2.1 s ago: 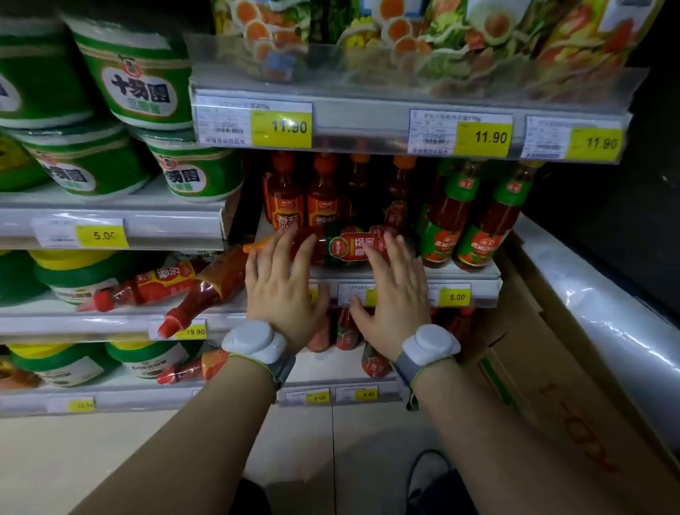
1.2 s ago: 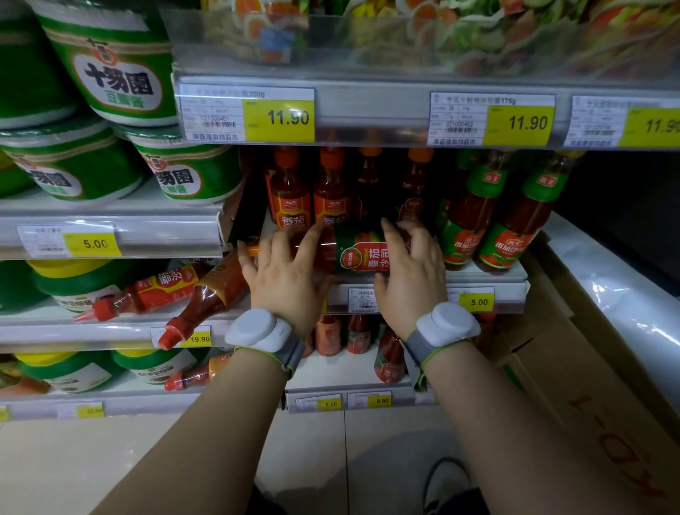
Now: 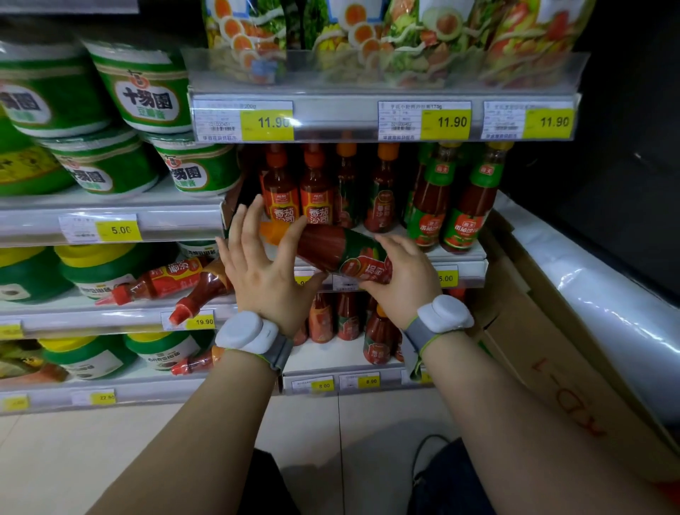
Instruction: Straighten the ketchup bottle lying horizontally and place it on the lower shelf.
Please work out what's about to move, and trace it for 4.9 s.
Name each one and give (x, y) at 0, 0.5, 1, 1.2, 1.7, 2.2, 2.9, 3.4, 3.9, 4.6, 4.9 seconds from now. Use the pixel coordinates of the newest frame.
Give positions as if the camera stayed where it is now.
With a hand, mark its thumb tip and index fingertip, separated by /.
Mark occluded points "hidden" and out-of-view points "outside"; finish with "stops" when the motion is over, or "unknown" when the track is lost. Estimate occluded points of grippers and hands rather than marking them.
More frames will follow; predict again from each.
orange-capped ketchup bottle with green label: (335, 250) (339, 283) (333, 314) (335, 327) (340, 342) (343, 336) (346, 334) (350, 331) (344, 326) stops
left hand: (323, 269)/(298, 215) (332, 289)/(303, 261) (321, 289)/(306, 296) (329, 305)/(313, 310) (339, 332)/(325, 324) (340, 329)/(327, 314) (347, 329)/(336, 315) (358, 320)/(344, 309) (348, 335)/(336, 309) (279, 365)/(266, 350) (238, 374)/(233, 342)
right hand: (362, 280)/(377, 232) (351, 324)/(368, 282) (339, 356)/(356, 323) (339, 367)/(358, 340) (337, 372)/(356, 351) (341, 361)/(354, 362) (341, 360)/(352, 363) (347, 356)/(356, 362) (342, 352)/(352, 365) (316, 357)/(337, 341) (295, 354)/(309, 329)

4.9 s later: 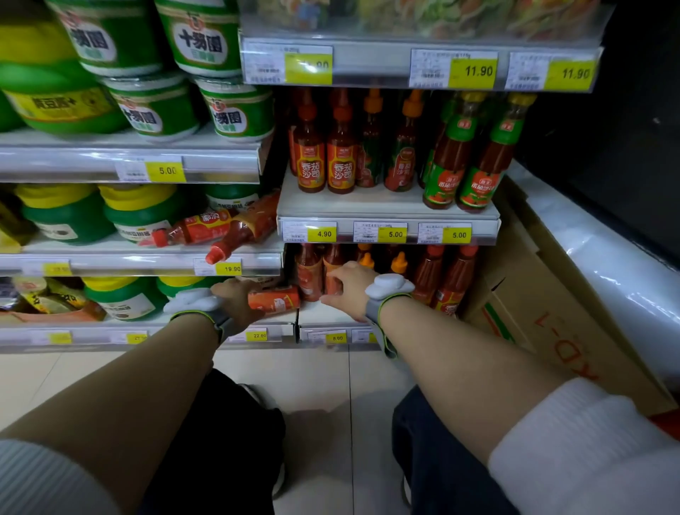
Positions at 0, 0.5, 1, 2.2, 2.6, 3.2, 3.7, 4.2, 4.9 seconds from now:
large red-capped ketchup bottle with orange label: (263, 302) (263, 302) (263, 302) (249, 298) (249, 298) (249, 300) (260, 307) (289, 306) (316, 304)
left hand: (267, 311)/(261, 285) (254, 314)/(250, 292) (247, 316)/(245, 300) (240, 316)/(235, 297) (240, 316)/(235, 299) (236, 313)/(234, 295) (250, 321)/(249, 293) (277, 317)/(279, 292) (312, 297)/(297, 270)
right hand: (318, 296)/(330, 278) (296, 297)/(298, 276) (296, 300)/(295, 283) (280, 301)/(269, 281) (280, 298)/(269, 279) (279, 307)/(273, 287) (285, 327)/(290, 300) (306, 327)/(314, 305) (324, 335)/(332, 316)

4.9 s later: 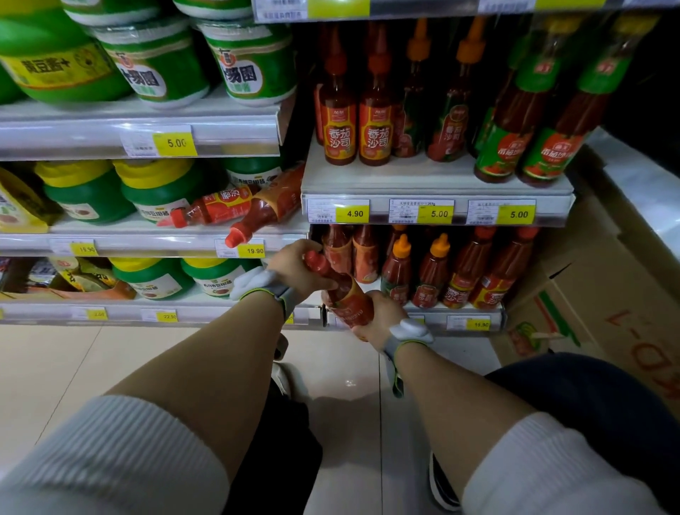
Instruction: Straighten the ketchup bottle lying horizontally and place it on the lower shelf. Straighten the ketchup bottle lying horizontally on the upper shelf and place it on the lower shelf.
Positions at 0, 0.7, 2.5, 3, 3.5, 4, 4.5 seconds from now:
large red-capped ketchup bottle with orange label: (343, 293) (350, 285) (366, 274) (366, 272) (365, 272) (364, 264) (364, 264)
left hand: (338, 285)/(322, 253) (351, 277)/(341, 265) (378, 256)/(361, 261) (374, 263)/(355, 254) (363, 266)/(355, 255) (346, 280)/(333, 264) (312, 276)/(300, 246)
right hand: (351, 324)/(360, 303) (350, 313)/(362, 294) (365, 295)/(374, 305) (368, 292)/(376, 305) (364, 294)/(380, 300) (367, 299)/(384, 286) (334, 268)/(347, 237)

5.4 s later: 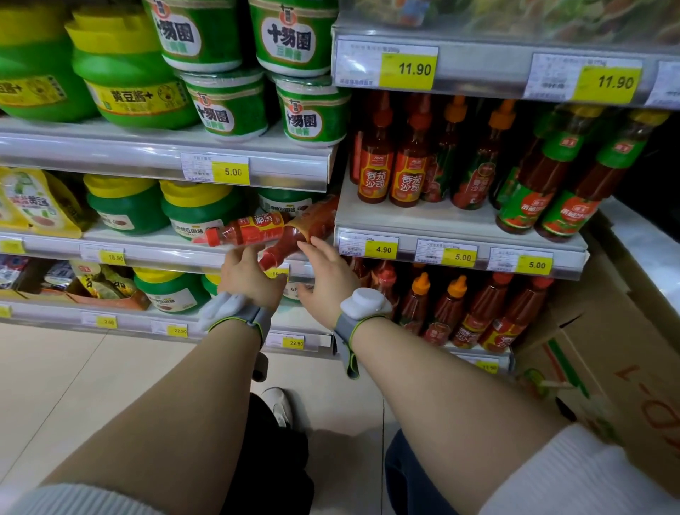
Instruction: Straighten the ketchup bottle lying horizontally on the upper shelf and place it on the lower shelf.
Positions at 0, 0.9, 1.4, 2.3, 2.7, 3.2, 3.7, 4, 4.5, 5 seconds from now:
large red-capped ketchup bottle with orange label: (301, 231) (302, 230) (299, 232) (288, 232) (289, 230) (292, 225) (299, 238) (308, 262) (328, 269) (331, 280)
left hand: (282, 272)/(261, 244) (290, 250)/(274, 245) (286, 248)/(275, 246) (276, 238)/(260, 235) (290, 224)/(270, 216) (303, 214)/(280, 201) (302, 202)/(290, 187) (313, 212)/(307, 203) (332, 219)/(329, 203) (316, 211)/(329, 207)
right hand: (301, 280)/(300, 240) (305, 257)/(295, 218) (298, 256)/(301, 214) (284, 250)/(300, 214) (287, 243)/(310, 208) (285, 237)/(307, 207) (280, 234)/(299, 223) (289, 254)/(304, 243) (316, 255)/(329, 253) (338, 301)/(336, 270)

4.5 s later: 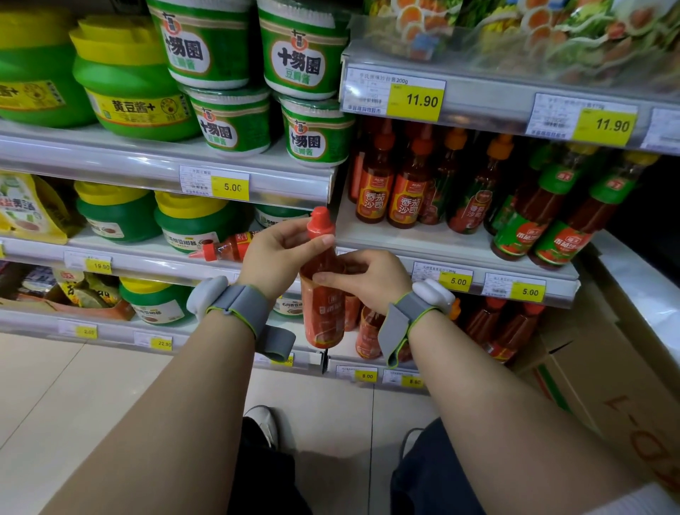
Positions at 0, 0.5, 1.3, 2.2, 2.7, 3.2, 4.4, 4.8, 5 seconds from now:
large red-capped ketchup bottle with orange label: (323, 289) (326, 299) (351, 309) (350, 323) (344, 317) (347, 316) (346, 317) (345, 316) (345, 296)
left hand: (330, 239)/(328, 223) (314, 230)/(327, 226) (349, 271)/(346, 250) (347, 314)/(344, 291) (346, 313)/(342, 290) (353, 310)/(346, 287) (355, 299)/(347, 289) (353, 299)/(346, 288) (338, 297)/(333, 287)
right hand: (312, 275)/(324, 272) (331, 320)/(331, 289) (343, 331)/(351, 304) (343, 347)/(355, 328) (340, 334)/(358, 344) (345, 333)/(360, 346) (343, 326)/(359, 324) (343, 322)/(358, 308) (335, 333)/(353, 321)

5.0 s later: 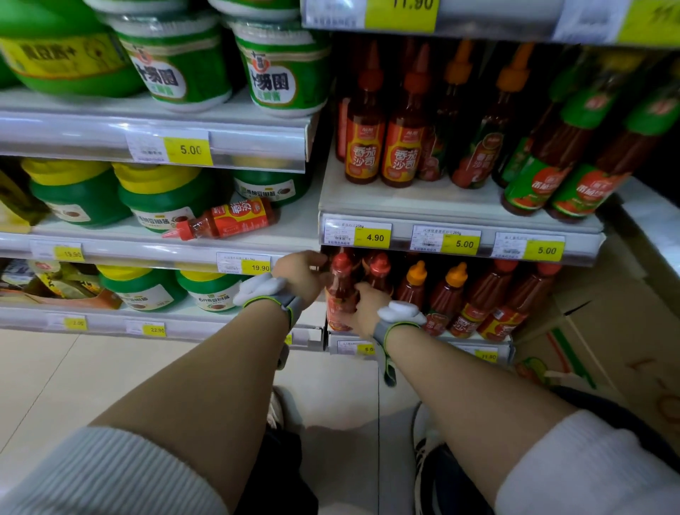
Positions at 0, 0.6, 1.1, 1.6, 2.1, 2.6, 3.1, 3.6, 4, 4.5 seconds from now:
small ketchup bottle with red and yellow label: (229, 219) (229, 219) (229, 219) (227, 219) (228, 220) (232, 221) (240, 223) (233, 221) (249, 213) (322, 191)
left hand: (331, 272)/(325, 261) (259, 261)/(247, 246) (233, 254)/(221, 236) (220, 248)/(209, 216) (231, 239)/(208, 207) (236, 232)/(215, 208) (245, 235)/(226, 211) (238, 238)/(219, 203) (251, 224)/(228, 185) (328, 199)/(238, 130)
right hand: (331, 310)/(351, 296) (276, 312)/(286, 280) (265, 258)/(263, 235) (257, 240)/(254, 205) (262, 233)/(251, 199) (274, 221)/(264, 200) (269, 230)/(263, 199) (265, 235)/(261, 199) (269, 233)/(279, 186) (333, 228)/(355, 177)

